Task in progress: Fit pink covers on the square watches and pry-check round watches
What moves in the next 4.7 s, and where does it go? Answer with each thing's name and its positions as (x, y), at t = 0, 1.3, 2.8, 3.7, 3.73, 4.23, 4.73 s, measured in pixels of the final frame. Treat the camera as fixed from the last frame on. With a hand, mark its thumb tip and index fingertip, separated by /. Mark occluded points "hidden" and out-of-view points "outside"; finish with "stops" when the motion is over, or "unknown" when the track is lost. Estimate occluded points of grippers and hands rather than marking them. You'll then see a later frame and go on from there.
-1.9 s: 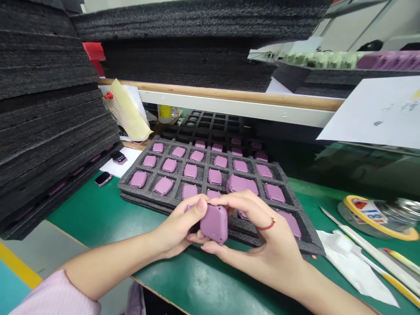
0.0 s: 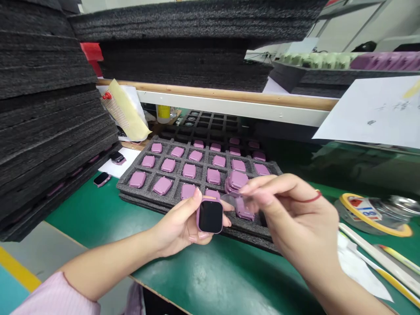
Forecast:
pink square smartwatch: (210, 215) (209, 215) (211, 221) (207, 213) (207, 213) (244, 170) (238, 179)
left hand: (205, 187)/(230, 210) (202, 186)/(229, 207) (211, 196)/(216, 217) (207, 186)/(218, 207) (207, 185)/(218, 207) (205, 184)/(218, 211) (222, 201)/(222, 223)
right hand: (251, 189)/(254, 201) (256, 200)/(265, 189) (199, 234)/(204, 197) (204, 229)/(203, 196) (204, 228)/(204, 196) (240, 175)/(244, 163) (232, 192)/(222, 176)

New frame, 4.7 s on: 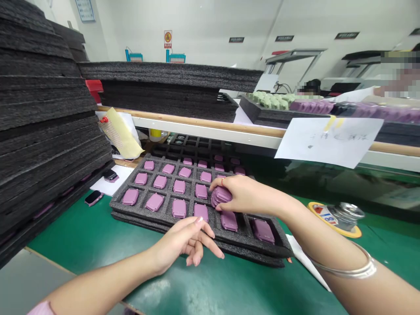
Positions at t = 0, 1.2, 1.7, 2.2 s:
stack of pink watches: (219, 199) (158, 151) (164, 144) hidden
right hand: (218, 205)/(210, 191) (154, 151)/(156, 148) (159, 147)/(161, 143) (169, 158)/(169, 154)

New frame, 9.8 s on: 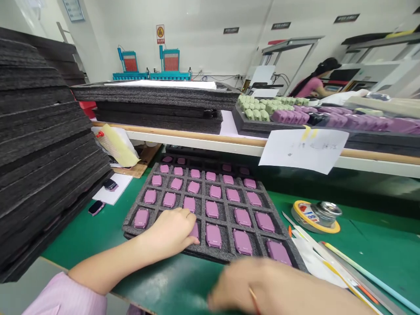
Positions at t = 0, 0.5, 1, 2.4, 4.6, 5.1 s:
pink square smartwatch: (213, 234) (213, 235) (209, 231) (205, 217) hidden hidden
printed paper form: (164, 84) (164, 84) (164, 84) (164, 84) (159, 79) (156, 74)
left hand: (194, 237)/(191, 225) (192, 236)/(193, 226) (202, 219)/(203, 214) (206, 196)/(205, 213) (177, 84)/(178, 88) (184, 76)/(175, 91)

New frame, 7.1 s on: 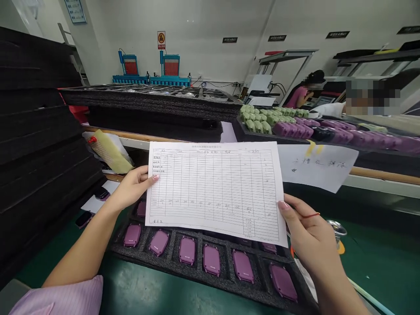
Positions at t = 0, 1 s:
printed paper form: (215, 189) (216, 198)
right hand: (277, 201)/(267, 195) (271, 205)/(271, 203)

